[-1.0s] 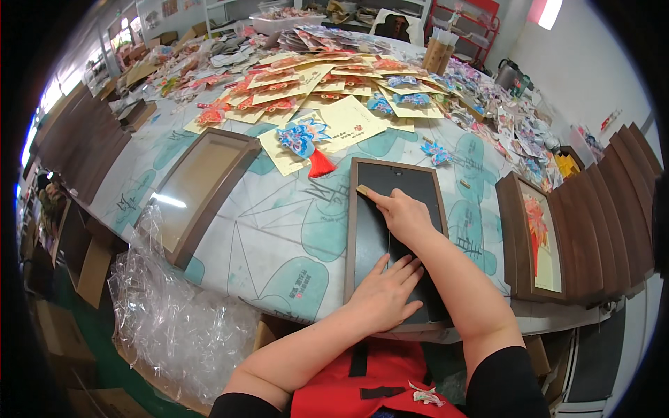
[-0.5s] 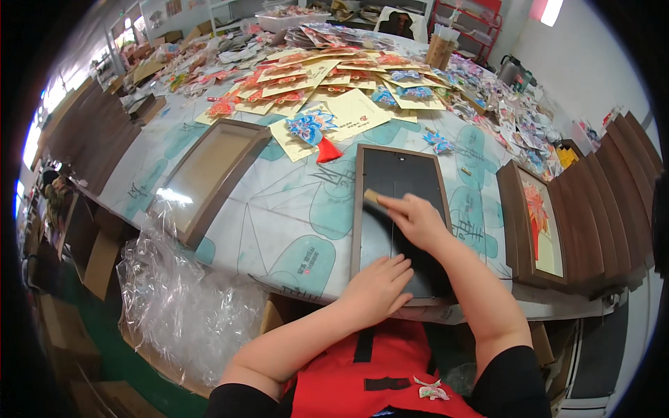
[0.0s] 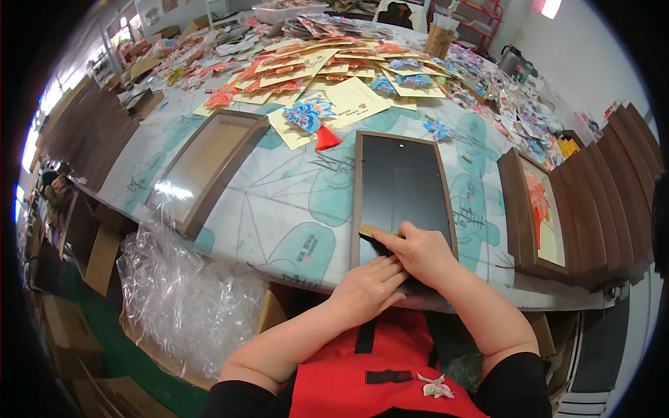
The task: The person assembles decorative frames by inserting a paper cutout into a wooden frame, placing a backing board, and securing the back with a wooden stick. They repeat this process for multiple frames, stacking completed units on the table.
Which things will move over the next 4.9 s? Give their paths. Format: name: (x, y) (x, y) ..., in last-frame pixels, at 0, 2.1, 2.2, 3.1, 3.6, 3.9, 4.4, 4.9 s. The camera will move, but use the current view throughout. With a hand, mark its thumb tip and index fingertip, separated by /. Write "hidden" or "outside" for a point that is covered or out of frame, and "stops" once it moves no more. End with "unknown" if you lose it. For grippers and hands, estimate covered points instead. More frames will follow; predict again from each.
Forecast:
wooden frame with red goldfish cutout: (403, 207) (404, 211) (404, 210) (405, 211) (406, 212) (406, 212) (417, 220) (410, 216)
flat wooden stick: (380, 236) (451, 232) (450, 230) (446, 186) (432, 181) (444, 237) (434, 298) (448, 284)
right hand: (395, 249)/(379, 235) (452, 254)/(455, 228) (450, 256)/(453, 228) (448, 192)/(447, 181) (433, 198)/(437, 184) (446, 230)/(444, 218) (438, 310)/(435, 293) (454, 285)/(459, 287)

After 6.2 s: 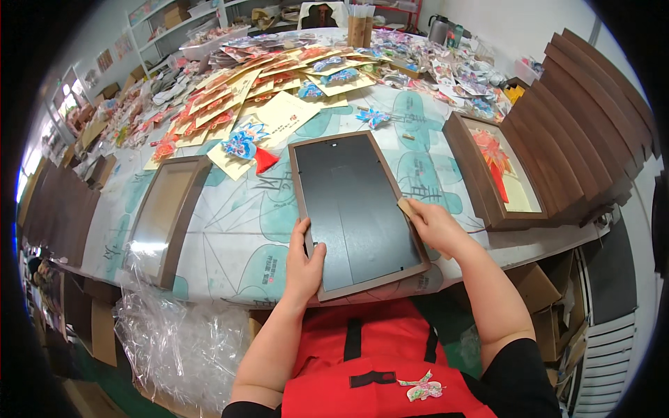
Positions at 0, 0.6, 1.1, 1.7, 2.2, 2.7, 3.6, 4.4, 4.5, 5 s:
wooden frame with red goldfish cutout: (354, 212) (357, 210) (357, 215) (352, 216) (350, 218) (351, 218) (351, 235) (350, 228) (350, 227) (412, 182)
flat wooden stick: (414, 217) (403, 181) (388, 172) (420, 200) (430, 218) stops
right hand: (413, 212)/(404, 196) (400, 179)/(394, 173) (391, 171)/(388, 172) (420, 193)/(421, 180) (396, 212)/(392, 200) (396, 213)/(394, 201) (379, 179)/(379, 178) (364, 323)/(348, 288) (362, 307)/(344, 281) (489, 258)/(477, 222)

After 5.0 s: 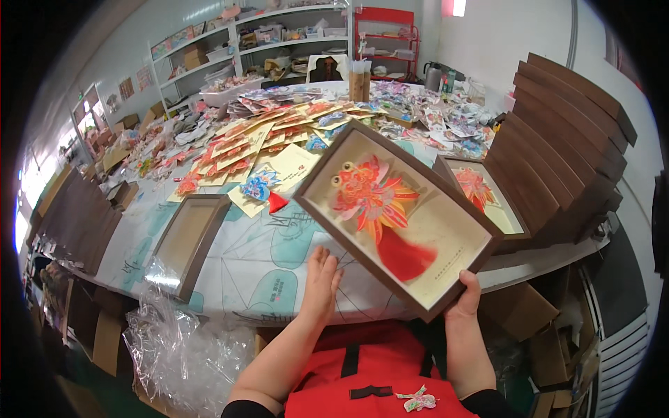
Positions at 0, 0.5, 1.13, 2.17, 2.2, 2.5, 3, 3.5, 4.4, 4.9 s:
wooden frame with red goldfish cutout: (397, 217) (391, 205) (371, 219) (388, 235) (391, 233) (436, 208) (481, 189) stops
empty wooden frame: (186, 243) (186, 243) (186, 243) (186, 243) (186, 243) (186, 243) (186, 243) (184, 245) (191, 265) (288, 227)
clear plastic wrap: hidden hidden hidden hidden hidden hidden hidden (182, 245) (191, 265) (278, 240)
left hand: (334, 255)/(328, 241) (384, 258)/(340, 222) (371, 212)/(354, 172) (421, 242)/(413, 203) (428, 262)/(426, 223) (395, 327)/(415, 311) (223, 296)/(222, 280) (192, 293)/(182, 286) (184, 313)/(178, 306) (269, 301)/(242, 289)
right hand: (464, 273)/(455, 246) (432, 295)/(418, 268) (415, 306)/(408, 277) (438, 315)/(432, 285) (440, 312)/(434, 283) (483, 265)/(475, 251) (519, 211)/(513, 208) (535, 228)/(527, 241) (459, 285)/(456, 297) (438, 267)/(440, 260)

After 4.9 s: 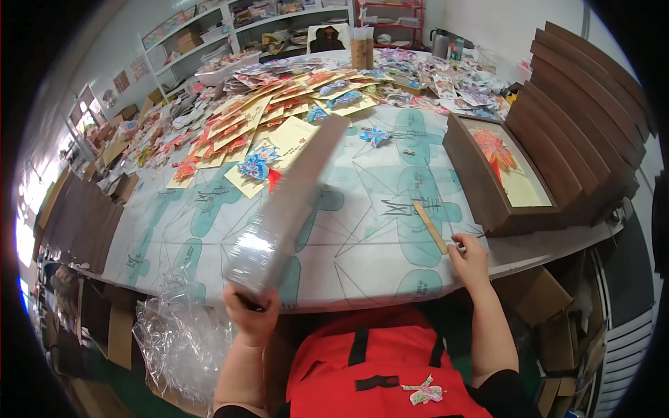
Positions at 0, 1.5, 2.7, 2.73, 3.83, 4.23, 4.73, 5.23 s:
empty wooden frame: (287, 209) (311, 258) (294, 260) (295, 259) (322, 255) (325, 255) (328, 252) (329, 250)
clear plastic wrap: (277, 225) (326, 256) (321, 256) (321, 255) (329, 259) (331, 259) (330, 251) (326, 251)
long thin metal blade: (476, 240) (472, 216) (452, 219) (455, 218) (485, 238) stops
left hand: (271, 291)/(241, 280) (261, 297)/(242, 276) (308, 315)/(268, 271) (308, 315)/(268, 271) (333, 304)/(335, 285) (340, 304)/(342, 285) (358, 288)/(356, 262) (361, 274)/(372, 253)
right hand: (452, 248)/(455, 240) (416, 237)/(408, 243) (358, 275)/(359, 279) (364, 272)/(365, 276) (393, 283)/(392, 274) (371, 290)/(369, 273) (365, 280)/(370, 258) (405, 240)/(406, 231)

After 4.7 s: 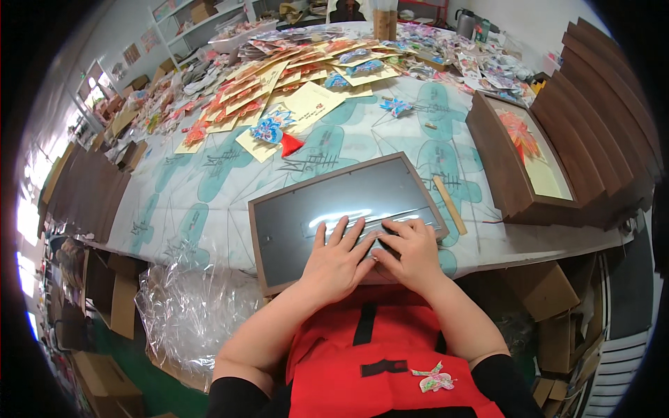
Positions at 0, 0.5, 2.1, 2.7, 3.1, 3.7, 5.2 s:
empty wooden frame: (343, 222) (337, 222) (341, 221) (343, 222) (342, 223) (338, 231) (385, 125)
clear plastic wrap: (343, 222) (340, 221) (326, 234) (326, 239) (312, 254) (297, 299) (331, 148)
left hand: (370, 262)/(370, 235) (374, 248)/(387, 226) (299, 289)/(294, 282) (294, 296)/(291, 285) (292, 298)/(288, 295) (314, 314)/(310, 312) (298, 103)/(287, 75)
right hand: (378, 255)/(385, 232) (422, 216)/(424, 206) (364, 255)/(360, 239) (366, 254)/(361, 238) (367, 254)/(363, 237) (355, 270)/(358, 241) (417, 214)/(433, 171)

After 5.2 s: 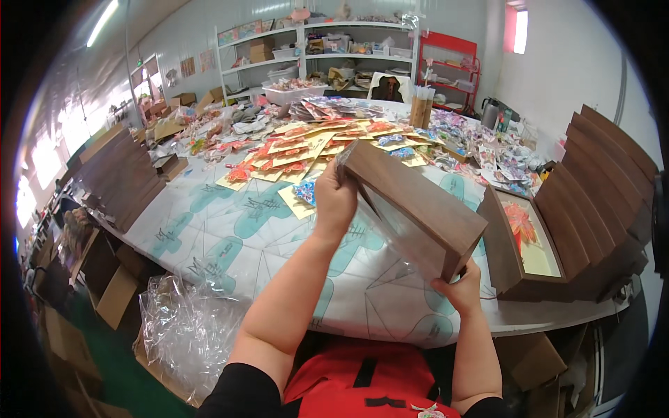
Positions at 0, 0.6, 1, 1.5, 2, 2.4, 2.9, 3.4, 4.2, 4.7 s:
empty wooden frame: (413, 209) (450, 196) (486, 173) (387, 256) (363, 277) (360, 276) (358, 276) (358, 276) (361, 275) (354, 273)
flat wooden stick: (453, 283) (453, 283) (453, 283) (453, 283) (453, 283) (453, 283) (451, 277) (376, 284) (339, 302) (377, 282)
clear plastic wrap: (382, 222) (343, 269) (212, 279) (221, 337) (209, 341) (218, 326) (207, 348) (220, 314) stops
left hand: (356, 180)/(352, 155) (354, 298)/(352, 284) (208, 298)/(203, 294) (257, 348)/(247, 342) (233, 348)/(228, 340) (212, 313)/(205, 298) (226, 354)/(221, 348) (243, 298)/(236, 282) (323, 316)/(320, 299) (311, 306)/(306, 298)
right hand: (429, 283)/(446, 251) (478, 226)/(482, 214) (498, 233)/(515, 216) (404, 292)/(408, 268) (357, 308)/(355, 294) (361, 315)/(359, 303) (456, 283)/(460, 280) (387, 284)/(394, 282) (344, 301)/(358, 299) (383, 286)/(391, 288)

